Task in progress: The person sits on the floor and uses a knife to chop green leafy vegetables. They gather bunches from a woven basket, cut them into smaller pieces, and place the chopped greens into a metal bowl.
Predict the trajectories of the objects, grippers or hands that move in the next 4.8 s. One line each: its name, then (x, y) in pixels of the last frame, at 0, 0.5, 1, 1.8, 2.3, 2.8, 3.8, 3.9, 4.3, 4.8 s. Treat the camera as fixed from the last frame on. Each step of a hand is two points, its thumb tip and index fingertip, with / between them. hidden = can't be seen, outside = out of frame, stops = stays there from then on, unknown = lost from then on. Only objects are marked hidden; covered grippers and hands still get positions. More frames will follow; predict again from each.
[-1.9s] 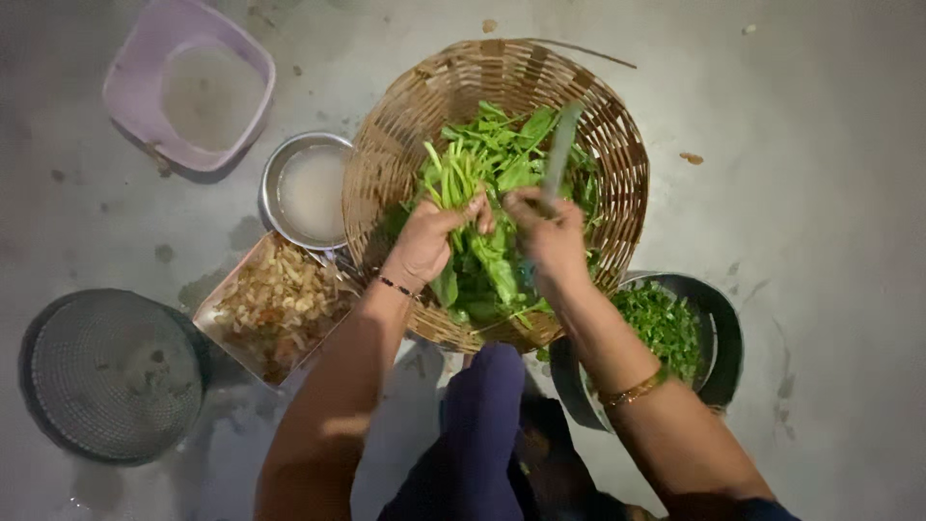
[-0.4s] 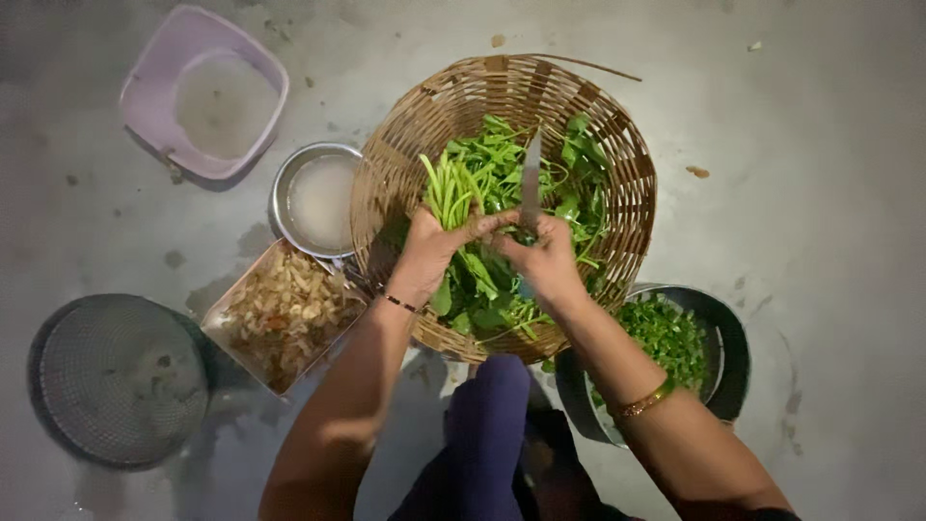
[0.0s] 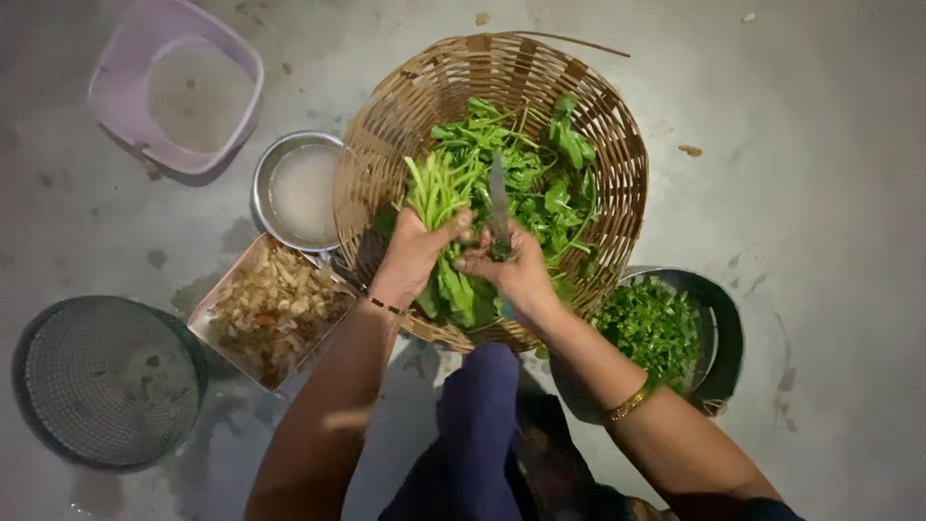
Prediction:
knife with teal handle: (499, 220) (523, 219) (483, 264) (505, 218) (498, 210) (483, 172) (562, 215) (561, 206) (692, 189) (650, 240)
bunch of leafy greens: (449, 232) (415, 236) (451, 250) (439, 244) (445, 246) (421, 240) (464, 231) (467, 229) (430, 217) (403, 207)
left hand: (460, 212)/(459, 208) (430, 205)/(418, 190) (467, 212)/(468, 202) (456, 214)/(455, 205) (457, 212)/(462, 205) (416, 192)/(420, 204) (489, 206)/(486, 191) (491, 205)/(493, 192) (440, 177)/(440, 184) (420, 161)/(413, 163)
right hand: (460, 265)/(475, 246) (516, 228)/(521, 212) (488, 261)/(479, 244) (476, 236)/(484, 210) (464, 239)/(464, 231) (472, 174)/(476, 162) (500, 236)/(509, 223) (496, 233)/(502, 221) (625, 210)/(627, 208) (619, 269)/(625, 264)

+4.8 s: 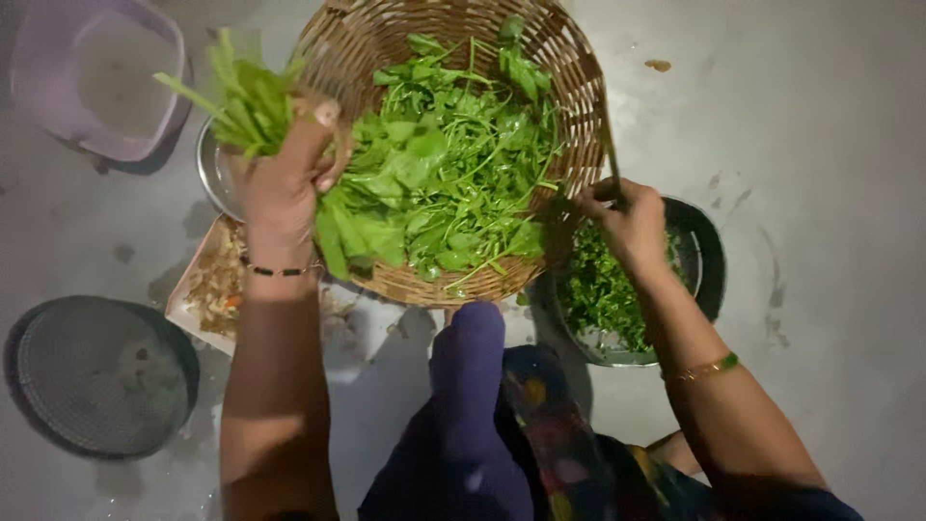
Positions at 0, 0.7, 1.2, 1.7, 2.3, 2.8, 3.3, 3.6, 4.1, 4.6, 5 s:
knife with teal handle: (612, 166) (553, 167) (484, 168) (477, 164) (559, 126) (534, 156) (528, 128) (666, 131) outside outside (739, 321)
bunch of leafy greens: (318, 159) (352, 167) (227, 157) (219, 166) (403, 171) (430, 175) (439, 156) (452, 138) (560, 28) (597, 129) (621, 192)
left hand: (325, 106)/(320, 109) (356, 114)/(344, 163) (162, 88)/(184, 109) (164, 97)/(189, 124) (417, 122)/(417, 130) (441, 134)/(427, 128) (452, 132)/(463, 122) (464, 81)/(457, 76) outside unknown
right hand: (583, 202)/(589, 197) (564, 170)/(536, 154) (515, 166)/(499, 155) (505, 164)/(497, 153) (509, 176)/(512, 170) (491, 192)/(494, 174) (499, 179)/(502, 155) (622, 184)/(629, 167) outside (921, 279)/outside (739, 346)/(748, 327)

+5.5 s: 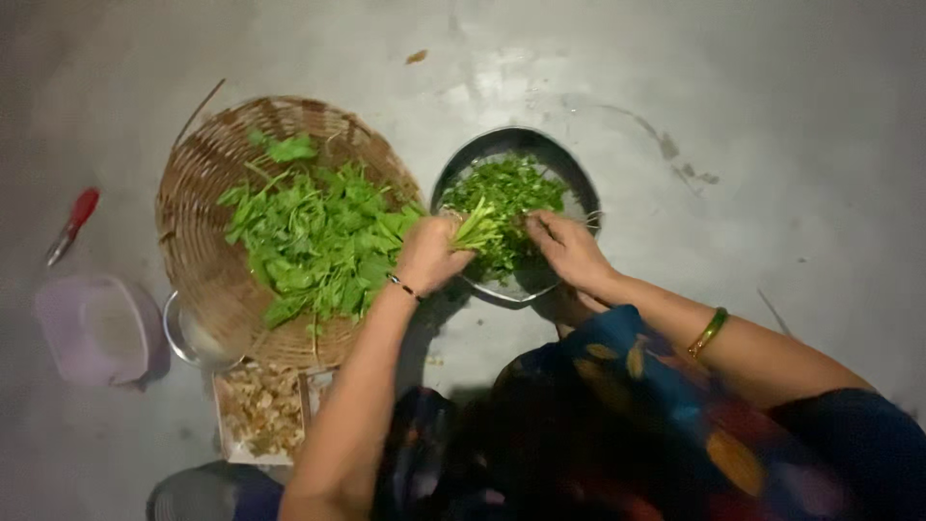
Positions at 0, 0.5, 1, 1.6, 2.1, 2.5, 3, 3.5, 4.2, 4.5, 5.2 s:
knife with teal handle: (521, 227) (509, 212) (509, 224) (497, 237) (494, 211) (508, 234) (494, 205) (513, 234) (504, 229) (504, 234) (502, 217)
bunch of leafy greens: (420, 236) (427, 236) (404, 237) (404, 245) (409, 242) (409, 244) (416, 247) (414, 245) (423, 254) (420, 249) (434, 249)
left hand: (476, 249)/(470, 233) (485, 255)/(485, 230) (458, 239)/(452, 227) (461, 232)/(460, 228) (473, 231)/(472, 230) (467, 231)/(463, 226) (479, 233)/(477, 227) (471, 227)/(468, 225) (491, 231)/(487, 236) (483, 234)/(477, 231) (497, 233)/(496, 227)
right hand: (528, 233)/(531, 229) (515, 230)/(508, 236) (509, 228)/(518, 243) (502, 226)/(521, 254) (498, 224)/(507, 239) (509, 221)/(526, 251) (502, 224)/(509, 236) (512, 218)/(529, 248) (504, 225)/(512, 248) (508, 222)/(526, 254) (509, 227)/(509, 229)

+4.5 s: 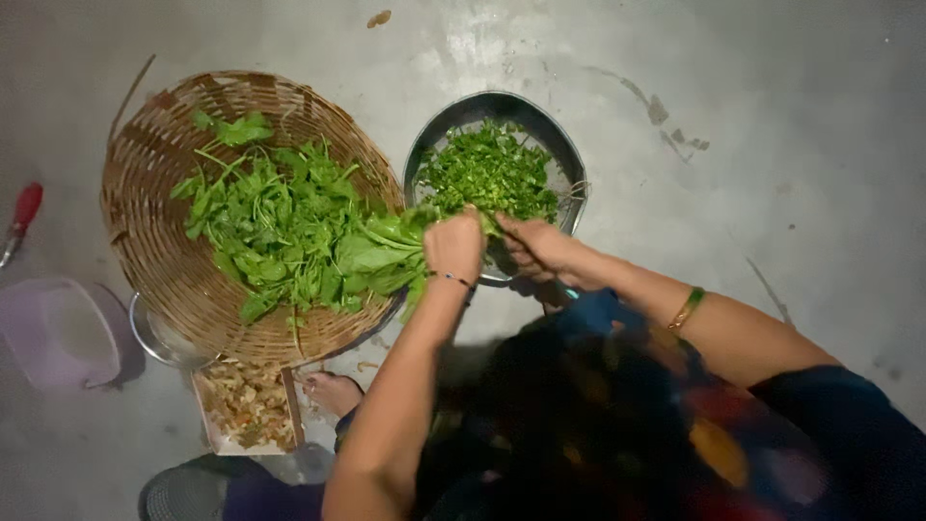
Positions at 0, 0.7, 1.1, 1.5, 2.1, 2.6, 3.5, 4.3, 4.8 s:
knife with teal handle: (499, 229) (497, 211) (516, 202) (506, 232) (494, 196) (497, 194) (501, 233) (495, 222) (490, 201)
bunch of leafy greens: (409, 246) (425, 246) (436, 249) (421, 251) (443, 255) (425, 242) (423, 250) (426, 252) (456, 262)
left hand: (475, 228)/(469, 225) (492, 228)/(491, 221) (496, 215)/(493, 217) (473, 218)/(468, 218) (501, 231)/(487, 215) (481, 229)/(463, 212) (479, 226)/(471, 236) (487, 224)/(478, 231) (485, 238)/(485, 221)
right hand: (503, 216)/(523, 250) (505, 222)/(503, 223) (523, 212)/(517, 210) (509, 208)/(527, 242) (493, 198)/(497, 200) (505, 228)/(501, 208) (504, 220)/(518, 246) (498, 217)/(509, 251) (496, 224)/(501, 235)

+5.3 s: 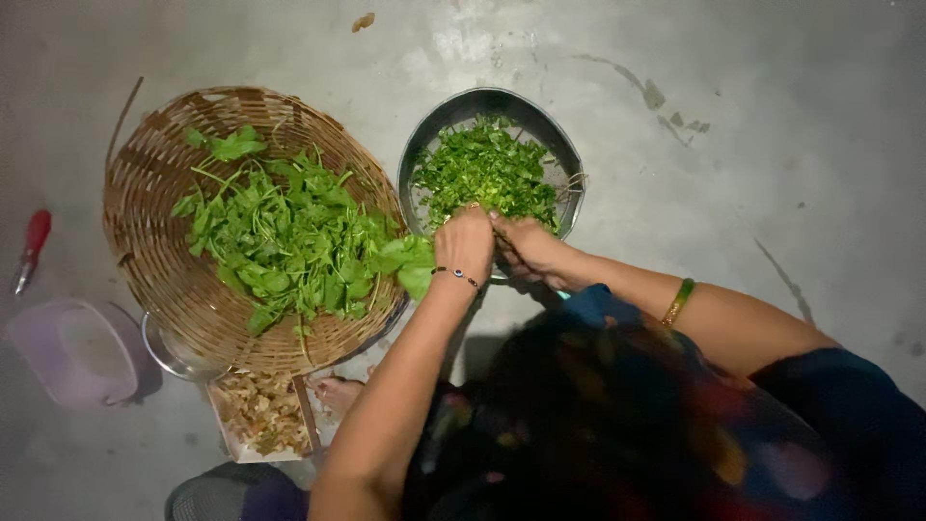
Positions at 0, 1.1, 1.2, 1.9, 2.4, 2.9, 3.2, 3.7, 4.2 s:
knife with teal handle: (496, 229) (492, 176) (491, 194) (498, 229) (481, 195) (508, 230) (486, 195) (506, 189) (494, 225)
bunch of leafy greens: (434, 256) (449, 254) (448, 255) (433, 250) (451, 260) (454, 264) (476, 274) (466, 257) (455, 263)
left hand: (479, 223)/(476, 225) (480, 237)/(457, 225) (480, 237)/(458, 225) (479, 227)/(467, 231) (494, 222)/(480, 224) (475, 232)/(460, 222) (507, 252)/(490, 209) (493, 237)/(473, 224) (494, 233)/(481, 230)
right hand: (494, 213)/(515, 250) (500, 213)/(491, 201) (504, 229)/(498, 212) (499, 212)/(519, 247) (496, 216)/(502, 235) (502, 207)/(513, 232) (480, 220)/(479, 203) (502, 225)/(502, 209) (498, 217)/(509, 243)

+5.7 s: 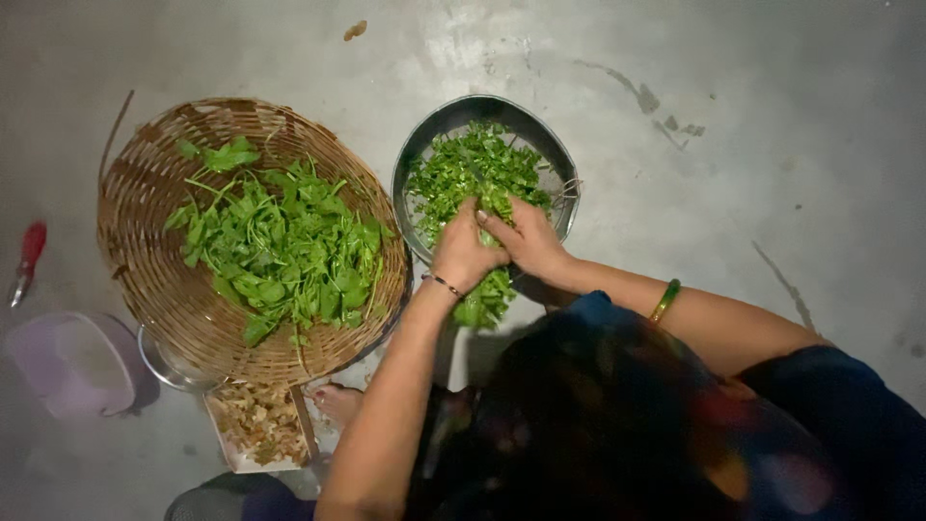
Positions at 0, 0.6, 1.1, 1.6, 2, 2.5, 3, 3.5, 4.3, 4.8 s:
knife with teal handle: (480, 195) (481, 203) (499, 235) (483, 216) (503, 242) (475, 196) (482, 196) (492, 227) (480, 220) (483, 210)
bunch of leafy greens: (482, 268) (479, 259) (464, 261) (485, 279) (472, 264) (480, 269) (472, 260) stops
left hand: (507, 251)/(483, 210) (498, 245)/(481, 226) (487, 244)/(473, 236) (502, 249)/(486, 236) (494, 250)/(477, 235) (506, 257)/(484, 226) (492, 241)/(474, 232) (500, 246)/(483, 236) (494, 242)/(483, 235) (493, 254)/(487, 232)
right hand: (486, 217)/(486, 210) (498, 227)/(508, 234) (498, 223)/(512, 253) (497, 233)/(520, 252) (502, 226)/(522, 260) (479, 226)/(481, 212) (499, 235)/(499, 223) (500, 226)/(518, 249) (494, 232)/(517, 254) (498, 235)/(507, 238)

